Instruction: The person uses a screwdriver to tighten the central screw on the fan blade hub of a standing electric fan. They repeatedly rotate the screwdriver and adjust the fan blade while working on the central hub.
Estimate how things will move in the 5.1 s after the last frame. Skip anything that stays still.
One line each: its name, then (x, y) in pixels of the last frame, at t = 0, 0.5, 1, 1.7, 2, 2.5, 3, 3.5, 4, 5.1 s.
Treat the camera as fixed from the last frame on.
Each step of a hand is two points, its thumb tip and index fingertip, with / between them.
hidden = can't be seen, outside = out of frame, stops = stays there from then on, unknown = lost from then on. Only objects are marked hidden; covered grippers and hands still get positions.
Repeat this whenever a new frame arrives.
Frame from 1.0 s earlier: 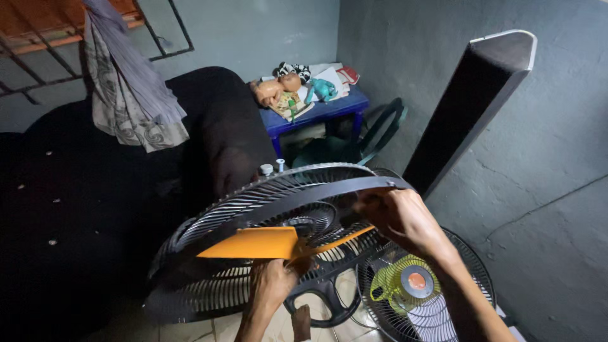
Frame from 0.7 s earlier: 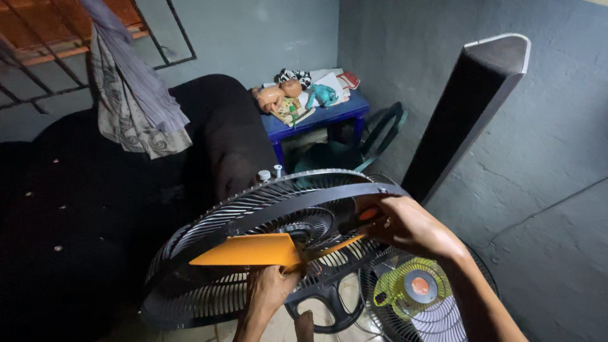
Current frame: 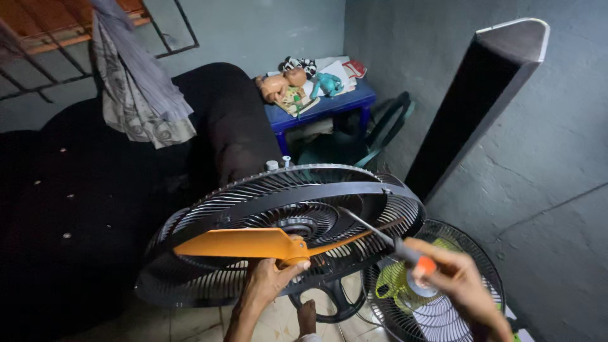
screwdriver with black and orange handle: (395, 244) (331, 253) (319, 249) (339, 274) (341, 281) (344, 286) (347, 287) (351, 289) (349, 288) (315, 258)
left hand: (307, 264)/(297, 242) (306, 261)/(296, 242) (302, 261)/(293, 242) (299, 258)/(287, 241) (297, 268)/(301, 252) (300, 255)/(292, 241) (298, 254)/(293, 240) (303, 266)/(293, 253) (295, 261)/(285, 249) (305, 256)/(293, 239)
right hand: (415, 277)/(406, 247) (342, 273)/(333, 246) (335, 263)/(324, 238) (347, 293)/(340, 267) (339, 299)/(343, 273) (340, 299)/(344, 273) (344, 303)/(346, 273) (350, 303)/(352, 271) (361, 302)/(356, 275) (322, 271)/(321, 253)

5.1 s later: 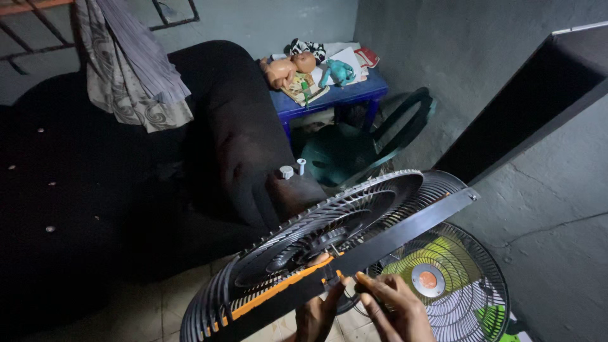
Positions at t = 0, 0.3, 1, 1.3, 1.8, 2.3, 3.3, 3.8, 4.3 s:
screwdriver with black and orange handle: (355, 283) (357, 283) (357, 283) (379, 275) (397, 257) (394, 253) (392, 233) (413, 248) (417, 261)
orange fan blade: (319, 265) (316, 266) (318, 263) (317, 263) (326, 270) (322, 263) (329, 264) (334, 264) (328, 258)
left hand: (344, 280)/(330, 261) (330, 289)/(341, 268) (340, 278)/(331, 256) (343, 280)/(342, 270) (345, 280)/(334, 259) (344, 277)/(335, 255) (343, 274)/(333, 261) (351, 280)/(339, 263) (340, 274)/(321, 259)
right hand: (364, 300)/(361, 277) (360, 300)/(362, 270) (362, 302)/(363, 274) (405, 296)/(393, 269) (399, 271)/(391, 253) (392, 265)/(384, 247) (398, 245)/(398, 197) (429, 243)/(422, 230) (449, 272)/(428, 248)

